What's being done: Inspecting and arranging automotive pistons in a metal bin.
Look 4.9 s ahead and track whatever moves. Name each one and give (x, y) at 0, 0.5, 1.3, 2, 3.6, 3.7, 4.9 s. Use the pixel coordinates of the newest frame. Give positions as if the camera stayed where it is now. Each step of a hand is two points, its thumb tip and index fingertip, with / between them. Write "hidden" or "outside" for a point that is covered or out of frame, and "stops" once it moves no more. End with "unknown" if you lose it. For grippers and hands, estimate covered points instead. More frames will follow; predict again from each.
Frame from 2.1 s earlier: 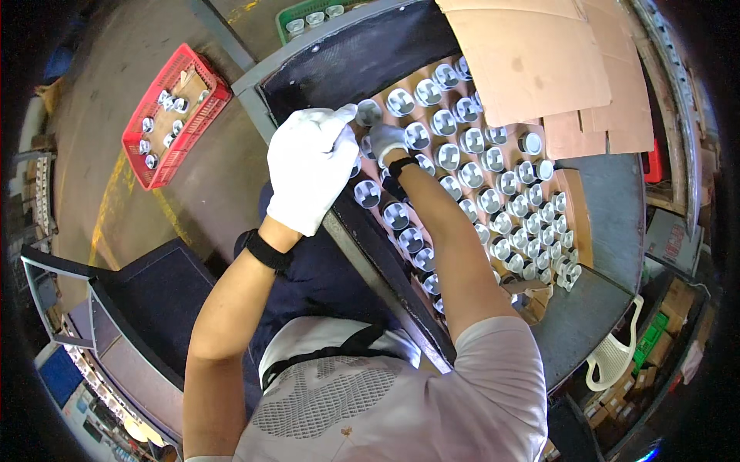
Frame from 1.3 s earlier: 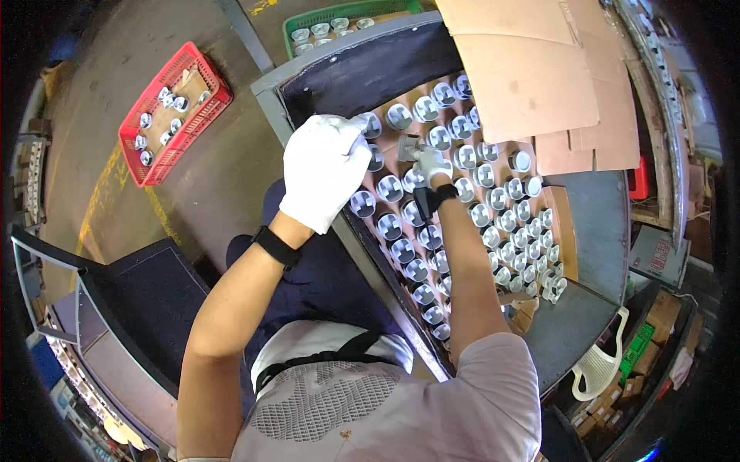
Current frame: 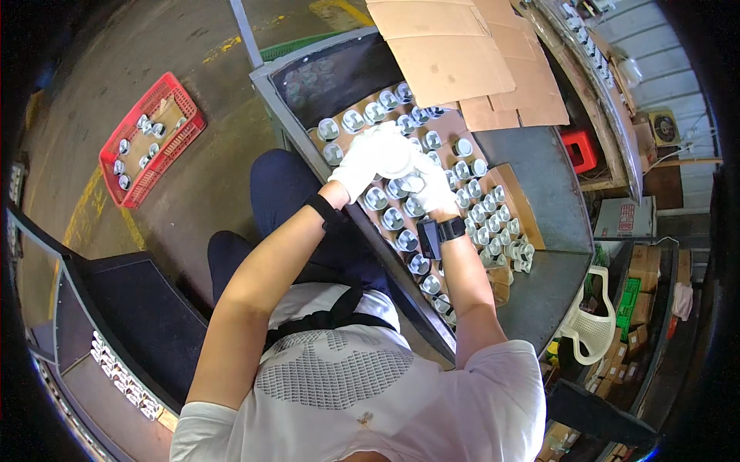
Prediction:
silver piston with dark skirt: (392, 156) (395, 153) (385, 140) (388, 143) (393, 141) (391, 141) (354, 147)
left hand: (389, 141)/(398, 130) (381, 131)/(395, 127) (394, 154)/(388, 125) (395, 154)/(393, 124) (334, 98)/(333, 89) (326, 93)/(325, 83) (309, 109)/(325, 92)
right hand: (404, 166)/(400, 150) (405, 166)/(400, 151) (403, 159)/(398, 150) (411, 160)/(407, 148) (393, 147)/(389, 143) (392, 148)/(389, 143) (367, 143)/(371, 142)

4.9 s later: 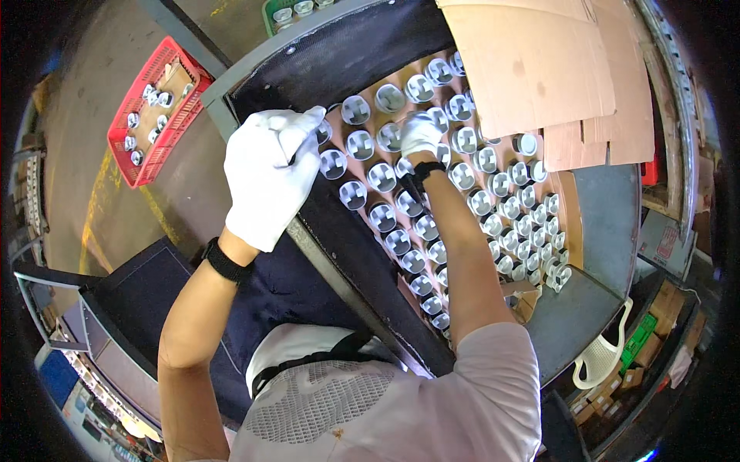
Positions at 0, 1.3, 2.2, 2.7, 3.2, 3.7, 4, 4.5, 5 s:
silver piston with dark skirt: (414, 122) (457, 164) (435, 203) (432, 218) (436, 215) (432, 204) (434, 201) (412, 179) (410, 198)
left hand: (304, 139)/(328, 113) (377, 149)/(386, 118) (426, 220)/(434, 172) (433, 257)/(452, 186) (433, 256)/(444, 183) (417, 208)/(439, 171) (422, 221)/(440, 180) (432, 215)/(424, 180) (440, 240)/(431, 199)
right hand: (409, 123)/(415, 121) (463, 189)/(460, 171) (442, 232)/(442, 219) (459, 230)/(453, 209) (505, 207)/(490, 197) (442, 223)/(452, 200) (466, 192)/(461, 168) (476, 200)/(472, 171) (462, 203)/(465, 176)

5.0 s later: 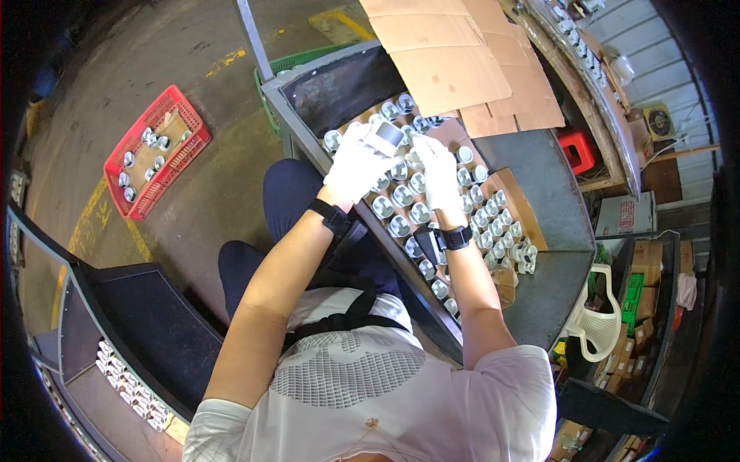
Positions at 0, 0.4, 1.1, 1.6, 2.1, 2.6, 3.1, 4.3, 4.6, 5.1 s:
silver piston with dark skirt: (386, 137) (389, 140) (385, 141) (386, 148) (398, 159) (400, 158) (401, 156) (392, 140) (387, 138) (386, 136)
left hand: (409, 158)/(398, 139) (400, 158)/(397, 135) (400, 162)/(389, 127) (400, 175)/(386, 123) (405, 174)/(405, 141) (422, 172)/(412, 158) (408, 172)/(395, 145) (409, 163)/(405, 138) (406, 152)/(401, 130) (399, 154)/(395, 135)
right hand: (417, 151)/(415, 139) (417, 158)/(410, 144) (447, 143)/(436, 132) (446, 148)/(436, 138) (408, 158)/(405, 157) (406, 164)/(396, 160) (406, 152)/(396, 149) (420, 149)/(413, 141) (411, 151)/(404, 143) (410, 141)/(402, 133)

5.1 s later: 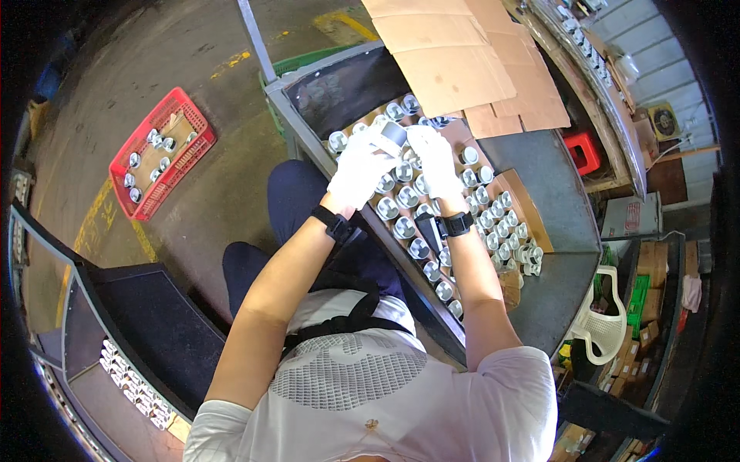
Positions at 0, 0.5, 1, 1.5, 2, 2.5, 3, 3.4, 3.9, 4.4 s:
silver piston with dark skirt: (390, 137) (383, 139) (384, 142) (387, 144) (392, 139) (342, 167) (266, 226) (167, 257) (140, 216) (224, 134)
left hand: (403, 155)/(398, 136) (396, 160)/(385, 142) (401, 155)/(383, 138) (397, 163)/(393, 150) (407, 162)/(405, 146) (320, 123)/(356, 120) (264, 135)/(306, 120) (213, 161)/(250, 143) (172, 206)/(191, 191) (184, 227)/(197, 216)
right hand: (414, 142)/(406, 134) (406, 136)/(399, 130) (408, 142)/(400, 135) (411, 149)/(405, 138) (426, 155)/(418, 136) (417, 144)/(403, 135) (346, 162)/(329, 143) (240, 186)/(246, 170) (198, 181)/(207, 184) (257, 130)/(256, 132)

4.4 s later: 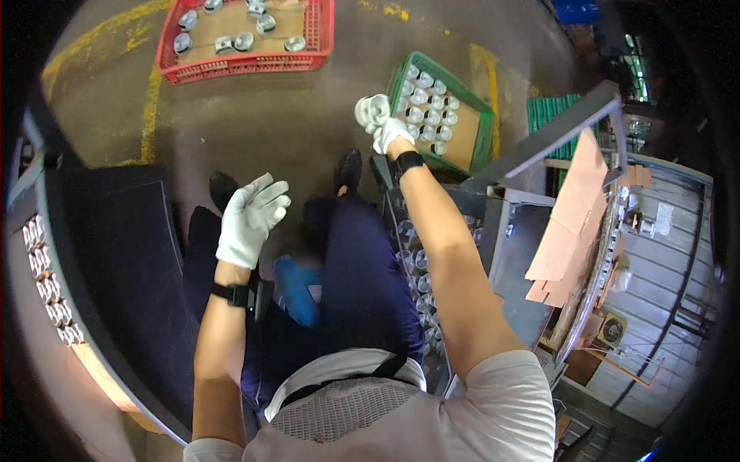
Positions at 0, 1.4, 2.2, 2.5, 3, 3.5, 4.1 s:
silver piston with dark skirt: (371, 112) (467, 170) (462, 170) (458, 169) (455, 161) (451, 148) hidden
left hand: (252, 185)/(272, 178) (253, 124)/(255, 150) (270, 126)/(263, 151) (271, 127)/(263, 150) (245, 135)/(255, 153) (232, 177)/(253, 173) (266, 153)/(281, 150)
right hand: (379, 118)/(376, 119) (463, 176)/(468, 178) (455, 173)/(462, 176) (459, 173)/(463, 177) (457, 156)/(464, 160) (381, 98)/(383, 87) (661, 246)/(655, 211)

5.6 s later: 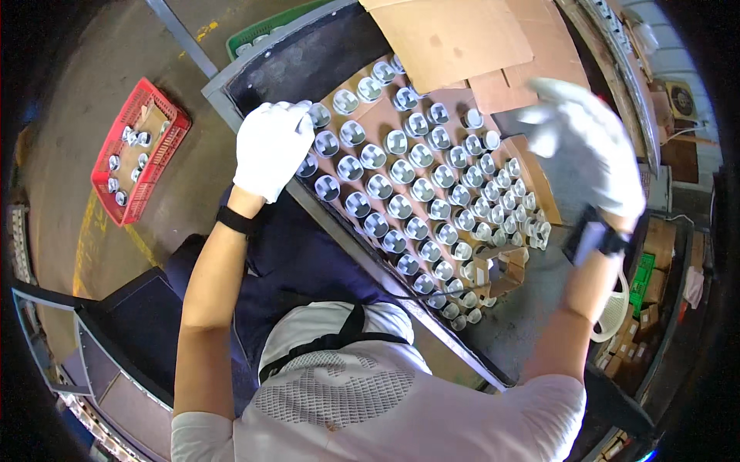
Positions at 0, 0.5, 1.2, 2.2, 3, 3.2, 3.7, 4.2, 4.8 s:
silver piston with dark skirt: (406, 98) (406, 98) (412, 103) (393, 130) (388, 142) (393, 146) (387, 146) (389, 149) (381, 150)
left hand: (308, 118)/(309, 106) (311, 120)/(310, 109) (305, 126)/(311, 106) (309, 121)/(309, 109) (377, 150)/(383, 131) (385, 152)/(391, 128) (399, 180)/(394, 122) (402, 187)/(391, 129) (396, 185)/(380, 132)

